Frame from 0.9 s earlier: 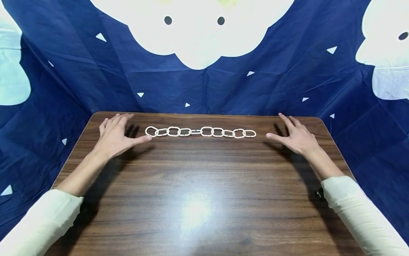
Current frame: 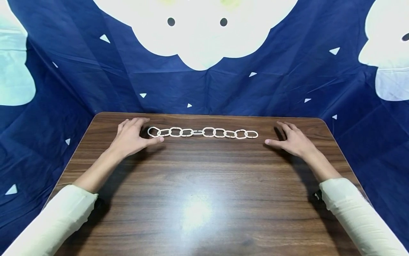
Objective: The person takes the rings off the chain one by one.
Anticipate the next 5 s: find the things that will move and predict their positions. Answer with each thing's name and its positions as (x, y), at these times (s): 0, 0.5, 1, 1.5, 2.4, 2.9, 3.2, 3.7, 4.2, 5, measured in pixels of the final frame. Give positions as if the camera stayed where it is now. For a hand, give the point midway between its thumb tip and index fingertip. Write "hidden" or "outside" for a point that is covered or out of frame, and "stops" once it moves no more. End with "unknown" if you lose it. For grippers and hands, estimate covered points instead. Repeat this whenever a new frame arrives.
left hand: (149, 130) (155, 129) (161, 130) (168, 132) (177, 133) (182, 134) (186, 135) (194, 135) (203, 136) (218, 138)

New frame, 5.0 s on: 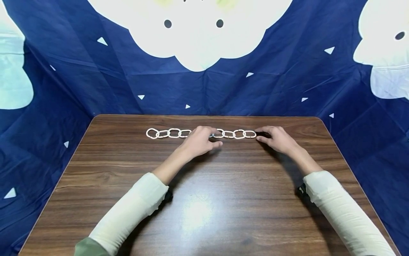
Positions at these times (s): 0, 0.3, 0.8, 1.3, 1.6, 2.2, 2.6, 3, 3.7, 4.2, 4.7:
white plastic chain: (187, 134) (187, 134) (187, 134) (187, 134) (187, 134) (196, 134) (195, 134) (195, 134) (194, 133) (195, 133) (192, 135)
white plastic ring link: (250, 134) (250, 134) (250, 134) (250, 134) (250, 134) (249, 135) (249, 137) (245, 138) (239, 135) (234, 133) (228, 130)
white plastic ring link: (239, 134) (239, 134) (239, 134) (239, 134) (239, 134) (243, 134) (243, 136) (240, 137) (235, 138) (232, 137) (228, 137)
left hand: (216, 138) (223, 139) (229, 141) (233, 143) (236, 140) (237, 142) (238, 143) (235, 143) (231, 137) (225, 133) (219, 130)
right hand: (252, 134) (252, 134) (249, 134) (247, 137) (246, 137) (246, 138) (246, 139) (242, 139) (237, 134) (233, 133) (227, 131)

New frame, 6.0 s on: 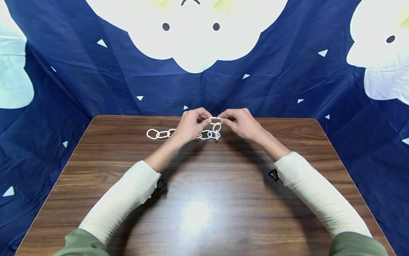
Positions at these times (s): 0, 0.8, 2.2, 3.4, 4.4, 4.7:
white plastic ring link: (215, 120) (213, 115) (207, 114) (209, 111) (212, 112) (214, 113)
white plastic ring link: (217, 127) (213, 123) stops
left hand: (206, 119) (202, 114) (199, 114) (203, 109) (205, 122) (203, 120)
right hand: (214, 119) (212, 114) (206, 113) (206, 110) (208, 110) (210, 111)

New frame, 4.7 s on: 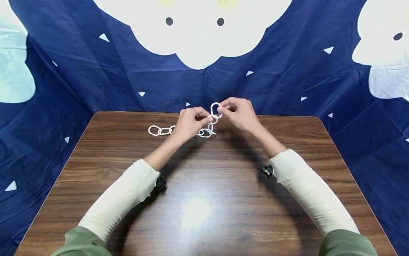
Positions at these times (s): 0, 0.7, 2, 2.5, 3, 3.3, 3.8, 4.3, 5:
white plastic ring link: (217, 110) (220, 116) (239, 125) (253, 129) (260, 129) (261, 129) (260, 126) (259, 122) (259, 121)
right hand: (213, 108) (216, 114) (236, 122) (250, 126) (258, 127) (259, 126) (257, 123) (258, 120) (258, 119)

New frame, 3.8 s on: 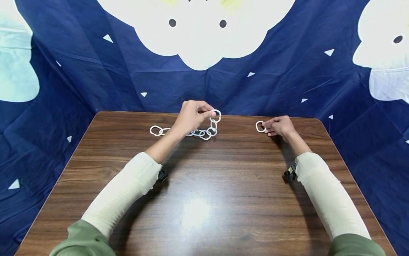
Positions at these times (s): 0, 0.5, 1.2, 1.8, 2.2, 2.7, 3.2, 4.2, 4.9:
right hand: (258, 124) (259, 121) (259, 120) (260, 119) (260, 118) (257, 117) (248, 117) (238, 116) (225, 112)

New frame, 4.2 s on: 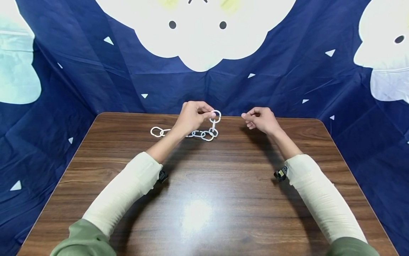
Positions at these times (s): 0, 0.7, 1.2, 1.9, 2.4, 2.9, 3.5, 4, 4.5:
white plastic chain: (199, 134) (199, 133) (199, 134) (200, 134) (199, 134) (199, 134) (205, 137) stops
left hand: (209, 113) (210, 113) (211, 113) (210, 113) (208, 113) (206, 117) (212, 127) (215, 126) (211, 126)
right hand: (238, 117) (225, 113) (216, 114) stops

